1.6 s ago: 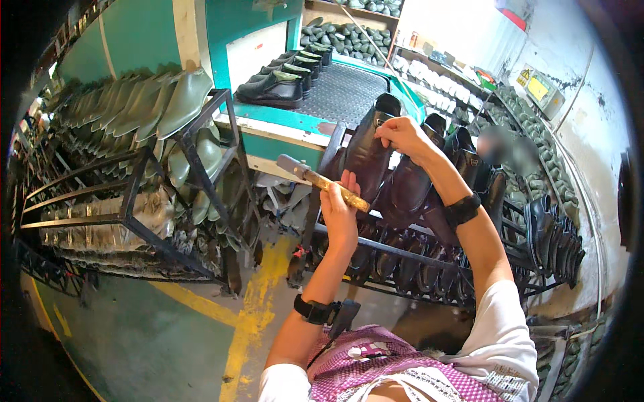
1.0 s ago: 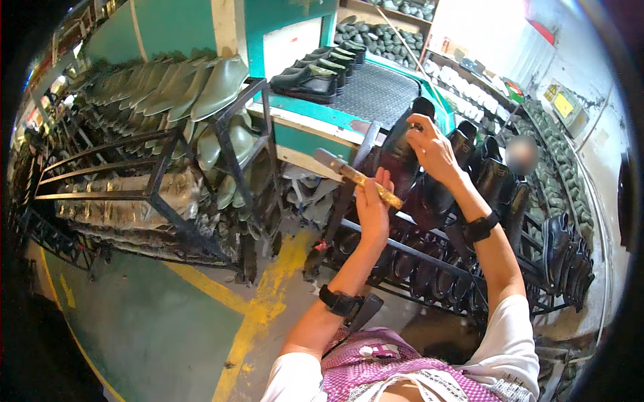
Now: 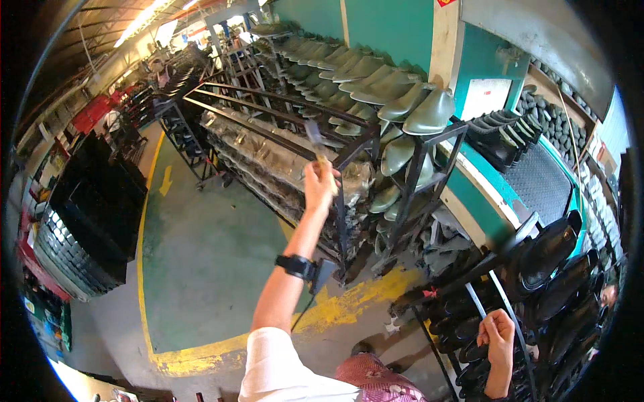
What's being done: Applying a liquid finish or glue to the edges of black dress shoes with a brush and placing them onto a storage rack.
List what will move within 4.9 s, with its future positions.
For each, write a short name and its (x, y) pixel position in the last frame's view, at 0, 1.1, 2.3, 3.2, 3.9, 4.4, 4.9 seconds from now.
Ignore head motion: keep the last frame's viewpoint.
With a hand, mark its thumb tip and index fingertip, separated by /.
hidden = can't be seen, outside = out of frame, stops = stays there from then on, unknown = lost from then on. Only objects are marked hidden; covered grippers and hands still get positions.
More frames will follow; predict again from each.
wooden-handled tool with gray head: (320, 151) (338, 140) (323, 149) (323, 149) (323, 149) (323, 149) hidden
black dress shoe: (565, 286) (565, 286) (565, 286) (564, 295) (476, 387) outside outside
left hand: (329, 161)/(328, 165) (343, 151)/(340, 142) (422, 354)/(427, 347) (373, 364)/(377, 360) (437, 389)/(445, 382) outside outside
right hand: (489, 317)/(487, 324) (473, 326)/(470, 333) (500, 356)/(496, 361) (545, 306)/(534, 301) outside outside outside

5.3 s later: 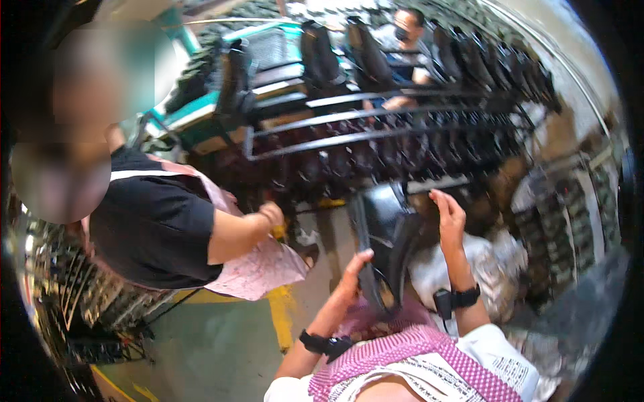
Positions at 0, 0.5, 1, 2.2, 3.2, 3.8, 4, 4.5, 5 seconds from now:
black dress shoe: (233, 80) (233, 80) (233, 80) (233, 80) (233, 80) (233, 80) (233, 80) (233, 80) (262, 104)
black dress shoe: (385, 246) (384, 248) (392, 247) (419, 239) (399, 139) (270, 63) (273, 68) (275, 62) (275, 62)
left hand: (366, 252)/(378, 255) (360, 246)/(392, 253) (364, 246)/(391, 252) (405, 255)/(432, 246) (368, 261)/(369, 254) (311, 215)/(313, 210) (272, 167)/(274, 164) (226, 106)/(232, 113) (252, 176)/(258, 167)
right hand: (437, 198)/(432, 194) (420, 240)/(420, 235) (418, 245)/(419, 247) (518, 205)/(513, 224) (428, 198)/(419, 170) (282, 81)/(304, 69) (282, 75)/(300, 70) (328, 159)/(330, 149) (351, 157)/(348, 135)

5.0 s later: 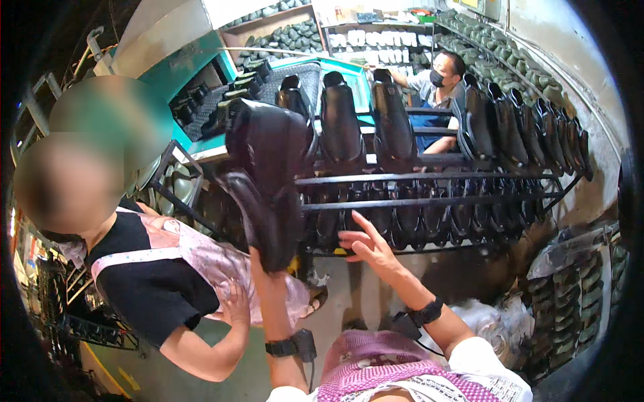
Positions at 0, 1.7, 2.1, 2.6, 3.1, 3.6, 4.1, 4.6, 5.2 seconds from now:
black dress shoe: (267, 181) (376, 292) (342, 292) (344, 278) (244, 188) (246, 137) stops
black dress shoe: (340, 119) (340, 119) (340, 119) (340, 119) (340, 119) (340, 119) (340, 119) (340, 124) (379, 251)
left hand: (252, 249)/(262, 236) (374, 324)/(340, 290) (344, 307)/(326, 290) (326, 308)/(316, 292) (336, 345)/(328, 334) (326, 343)/(321, 336) (337, 325)/(334, 315) (351, 321)/(349, 309) (348, 276)/(360, 260)
right hand: (351, 248)/(355, 217) (405, 308)/(408, 318) (391, 322)/(391, 289) (381, 315)/(381, 277) (273, 214)/(281, 184) (246, 162)/(270, 143) (349, 184)/(362, 171) (349, 148)/(354, 148) (427, 313)/(412, 285)

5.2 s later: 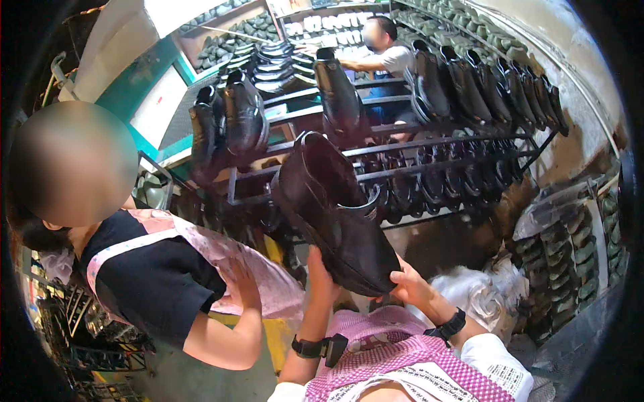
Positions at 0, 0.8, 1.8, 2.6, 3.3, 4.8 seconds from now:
black dress shoe: (334, 216) (340, 223) (334, 244) (341, 250) (327, 255) (306, 153)
left hand: (309, 244)/(321, 230) (338, 257)/(328, 248) (311, 260)/(326, 247) (308, 245)/(322, 249) (315, 262)/(333, 254) (302, 272)/(300, 261)
right hand: (391, 273)/(376, 249) (386, 242)/(385, 242) (383, 272)/(371, 258) (391, 275)/(398, 237) (368, 278)/(372, 272) (325, 187)/(336, 156)

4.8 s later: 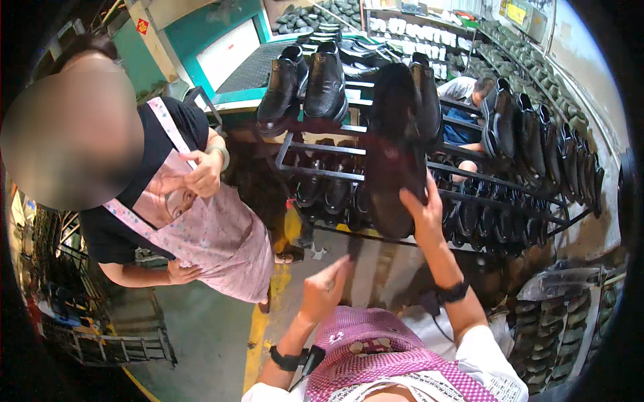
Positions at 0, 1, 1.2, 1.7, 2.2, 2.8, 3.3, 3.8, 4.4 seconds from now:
black dress shoe: (393, 151) (380, 94) stops
black dress shoe: (427, 98) (422, 105) (440, 103) (357, 245) (322, 253) (318, 267) (313, 250) (305, 256) (272, 251)
left hand: (343, 272)/(343, 259) (338, 290)/(339, 284) (343, 285)/(345, 280) (331, 253)/(343, 238) (310, 260)/(311, 249) (298, 269)/(316, 254) (278, 267)/(280, 258) (296, 256)/(305, 261) (317, 265)/(301, 251)
right hand: (402, 194)/(417, 165) (429, 108)/(434, 114) (454, 115)/(444, 118) (388, 284)/(377, 256) (359, 274)/(357, 246) (374, 230)/(377, 213) (354, 279)/(368, 235) (359, 267)/(360, 235) (318, 250)/(316, 253)

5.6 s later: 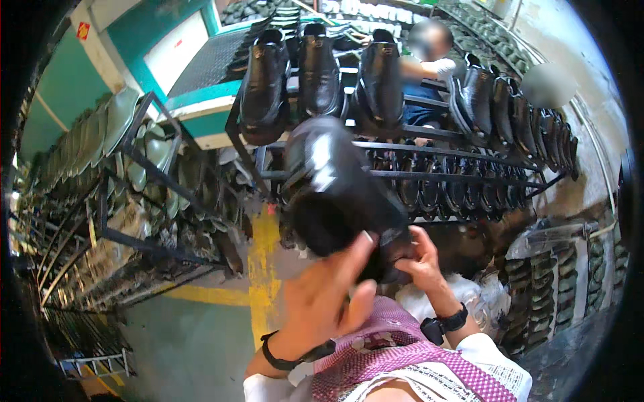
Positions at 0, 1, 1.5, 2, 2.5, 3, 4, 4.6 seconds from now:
black dress shoe: (344, 201) (422, 92) stops
black dress shoe: (473, 100) (473, 100) (473, 100) (473, 100) (474, 101) (470, 96) (469, 96) (460, 100)
left hand: (357, 262)/(353, 250) (350, 271)/(366, 258) outside (515, 313)/(507, 314) (464, 221)/(459, 230) (468, 166)/(472, 147) (475, 160)/(475, 128) (463, 165)/(469, 127)
right hand: (398, 262)/(407, 224) (462, 166)/(447, 164) (467, 215)/(452, 214) (493, 168)/(489, 162) (477, 128)/(475, 131) (482, 118)/(487, 103) (489, 79)/(493, 85) (475, 99)/(470, 106)

